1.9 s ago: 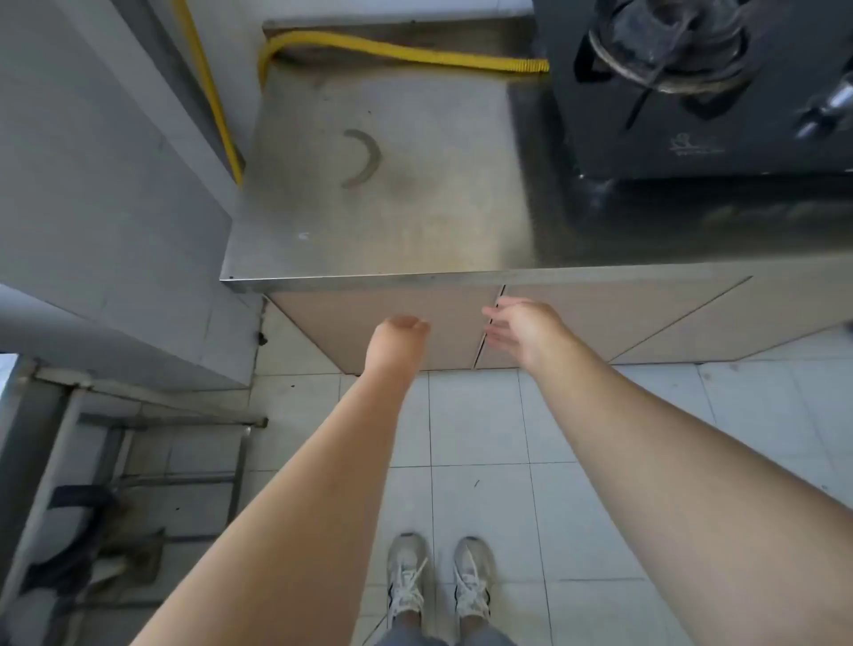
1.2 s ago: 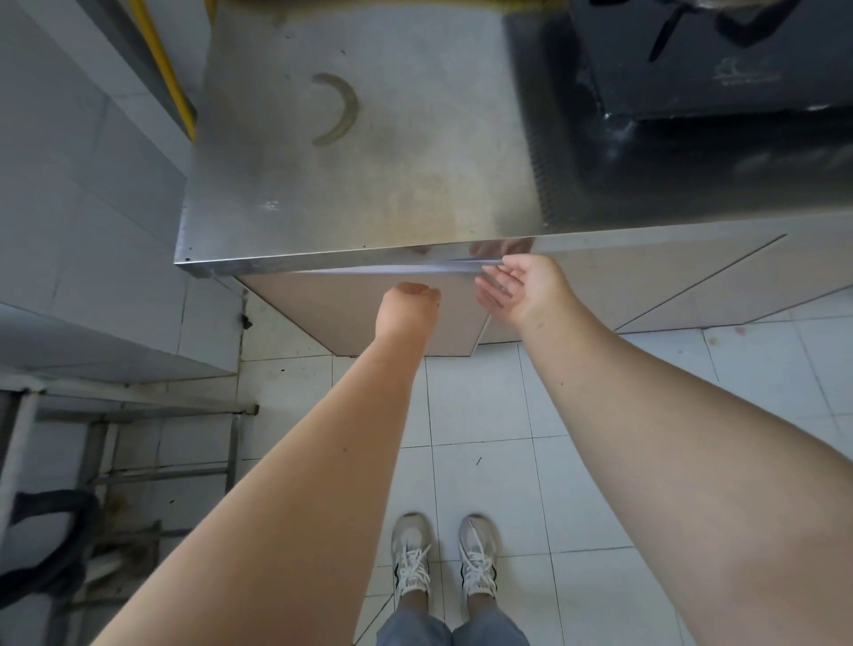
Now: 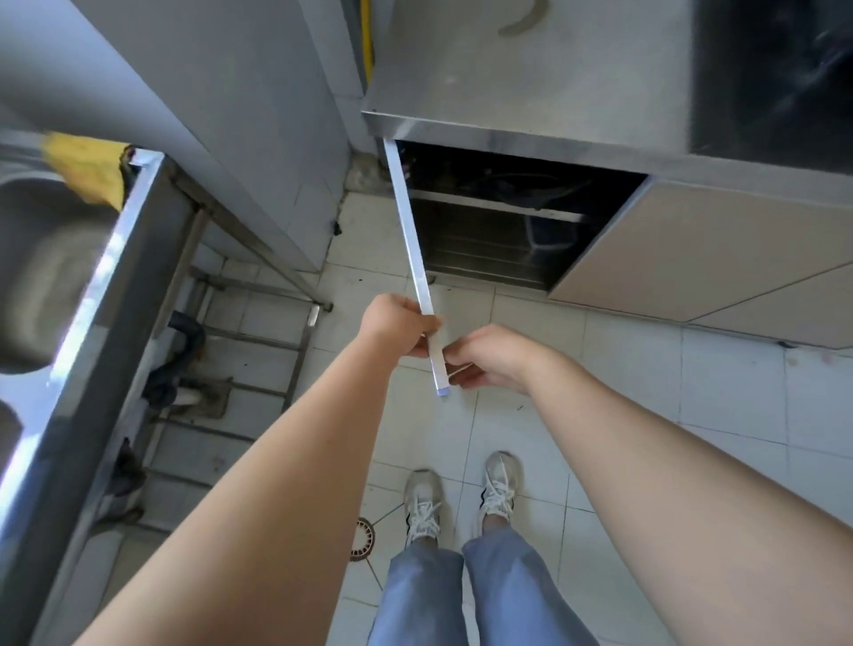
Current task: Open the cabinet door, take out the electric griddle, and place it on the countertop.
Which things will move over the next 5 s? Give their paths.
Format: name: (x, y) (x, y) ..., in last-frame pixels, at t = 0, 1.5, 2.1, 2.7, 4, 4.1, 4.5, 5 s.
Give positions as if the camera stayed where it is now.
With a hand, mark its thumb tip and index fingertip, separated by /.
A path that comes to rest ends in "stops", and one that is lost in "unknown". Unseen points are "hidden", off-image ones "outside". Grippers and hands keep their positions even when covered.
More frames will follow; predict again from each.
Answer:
beige cabinet door: (416, 266) (325, 287) stops
beige cabinet door: (693, 256) (693, 256) (729, 253) (748, 293) outside outside outside outside
left hand: (440, 325)/(431, 323) (636, 221)/(618, 181) (640, 214)/(632, 179) (687, 289)/(688, 296) outside outside outside (644, 319)/(635, 324)
right hand: (452, 363)/(443, 367) (683, 249)/(666, 243) (707, 213)/(704, 191) (745, 297)/(733, 292) outside outside outside (762, 331)/(759, 320)

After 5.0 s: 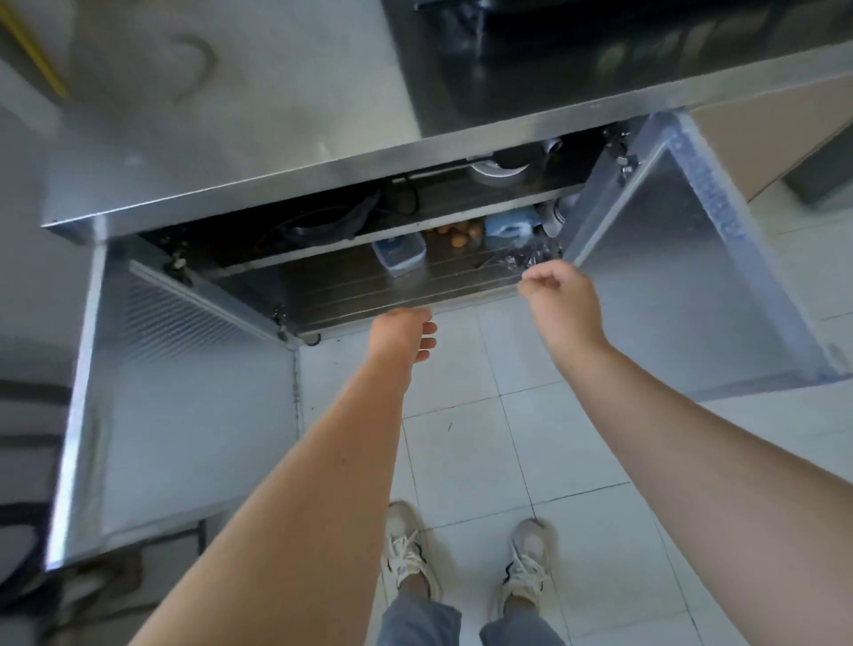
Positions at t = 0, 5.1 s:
black electric griddle: (320, 220) (182, 271)
left hand: (428, 314)/(430, 321) (66, 333)/(94, 349)
right hand: (524, 282)/(518, 273) (310, 261)/(349, 250)

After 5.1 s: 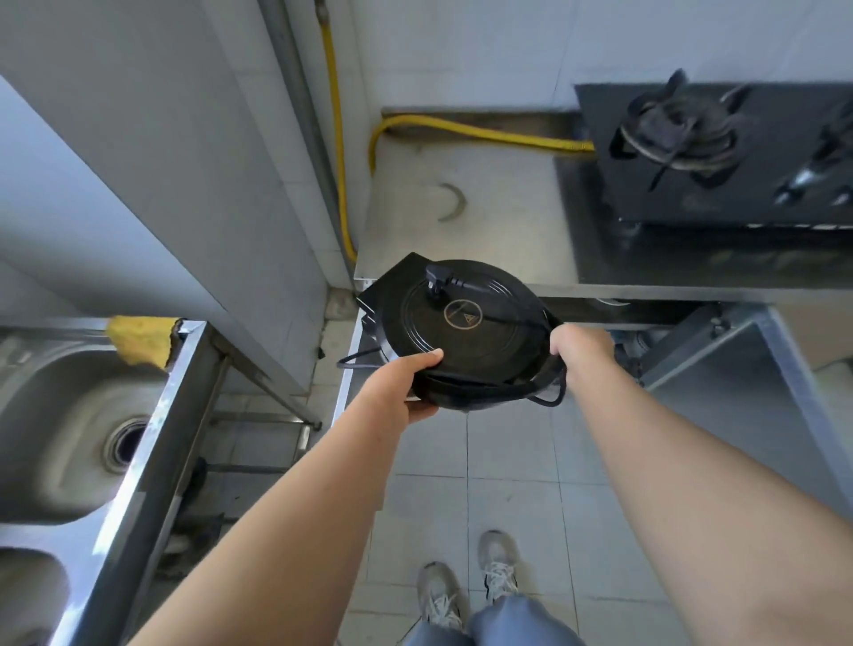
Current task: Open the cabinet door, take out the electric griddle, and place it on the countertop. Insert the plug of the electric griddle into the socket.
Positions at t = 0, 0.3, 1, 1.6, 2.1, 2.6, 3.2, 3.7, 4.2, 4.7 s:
black electric griddle: (462, 330) (464, 317) (463, 252) (472, 255) (462, 261) (455, 259) (446, 246) (447, 233) (447, 221) (447, 221)
black power plug with cord: (439, 280) (439, 280) (439, 280) (439, 280) (439, 280) (439, 280) (439, 280) (465, 19) outside outside
left hand: (448, 355)/(433, 364) (456, 331)/(439, 344) (469, 206)/(448, 226) (442, 174)/(425, 197) (423, 166)/(410, 184) (432, 171)/(411, 186) (418, 152)/(397, 166) (410, 127)/(383, 116) (496, 75)/(500, 94) outside/(509, 6)
right hand: (555, 347)/(565, 344) (565, 319)/(576, 313) (561, 230)/(561, 231) (522, 212)/(522, 208) (491, 177)/(504, 187) (478, 161)/(508, 168) (470, 152)/(506, 149) (475, 114)/(472, 113) outside outside

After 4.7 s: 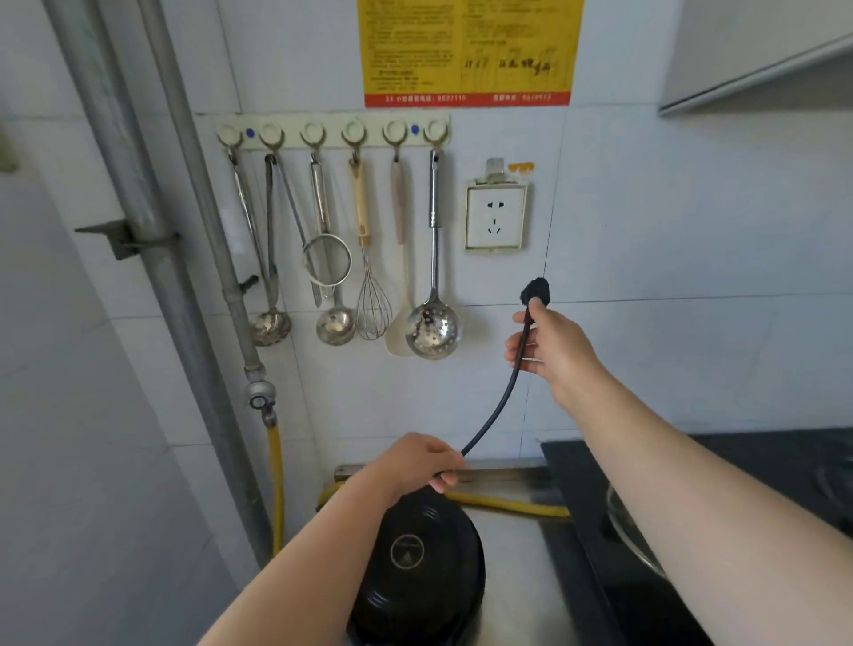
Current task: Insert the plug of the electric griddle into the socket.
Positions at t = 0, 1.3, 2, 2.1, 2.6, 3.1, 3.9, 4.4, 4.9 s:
black power plug with cord: (536, 293) (501, 235) (502, 233) (500, 233) (497, 232) (497, 229) (497, 225) hidden hidden
left hand: (463, 462)/(465, 473) (447, 385)/(448, 384) (441, 384)/(441, 390) (443, 384)/(443, 390) (451, 383)/(451, 389) (451, 383)/(446, 390) (379, 520)/(366, 510) (371, 609)/(337, 583) (358, 602)/(334, 583)
right hand: (533, 304)/(512, 322) (507, 239)/(496, 239) (505, 238)/(494, 246) (503, 239)/(494, 247) (500, 235)/(493, 250) (499, 234)/(491, 251) (478, 459)/(491, 443) (449, 597)/(466, 564) (439, 590)/(455, 550)

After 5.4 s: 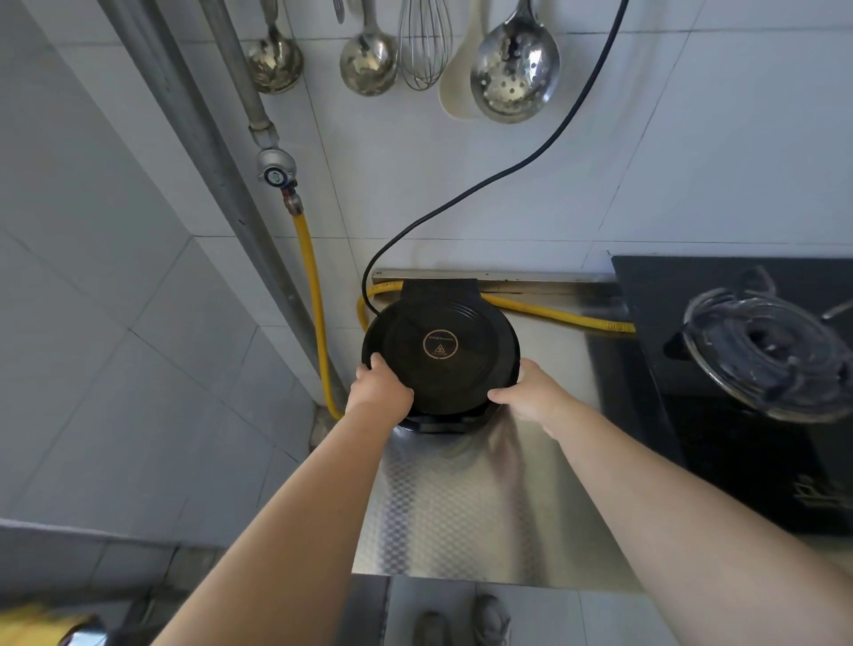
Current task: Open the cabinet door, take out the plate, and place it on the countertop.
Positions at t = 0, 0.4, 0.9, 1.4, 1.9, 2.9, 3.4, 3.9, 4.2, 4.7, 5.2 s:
left hand: (405, 389)/(376, 353) (464, 395)/(446, 360) (561, 519)/(550, 473) outside outside outside outside outside outside outside outside
right hand: (487, 392)/(504, 367) (526, 435)/(547, 407) (668, 574)/(655, 555) outside outside outside outside outside outside outside outside

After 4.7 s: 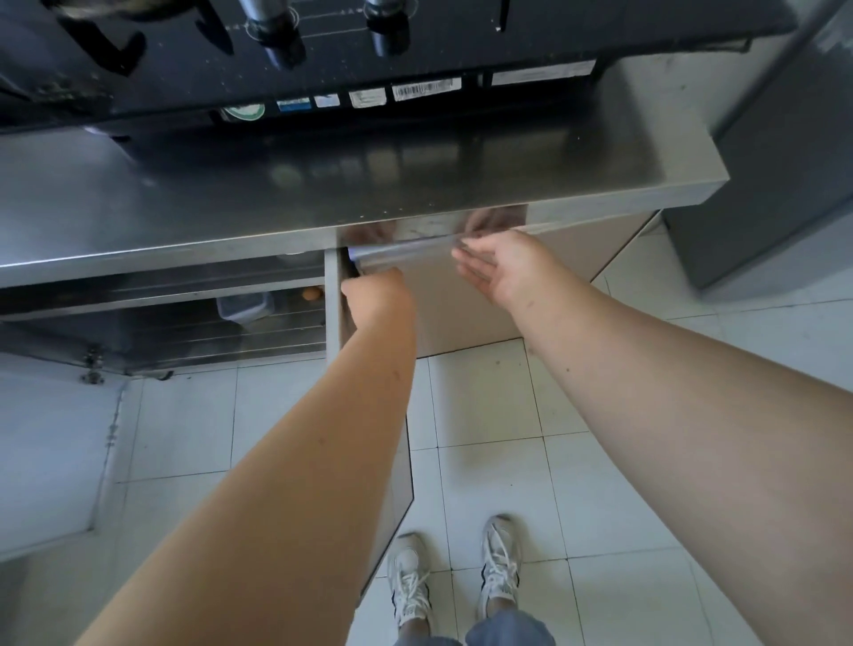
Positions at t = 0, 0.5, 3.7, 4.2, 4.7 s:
beige cabinet door: (480, 286) (525, 318) (668, 337) stops
white plate: hidden (507, 244) (514, 246) (504, 255) (515, 340)
left hand: (390, 275)/(384, 278) (421, 363)/(445, 347) unknown
right hand: (465, 248)/(462, 237) (497, 310)/(500, 308) (528, 253)/(527, 253) (535, 294)/(537, 283) (571, 385)/(559, 360)

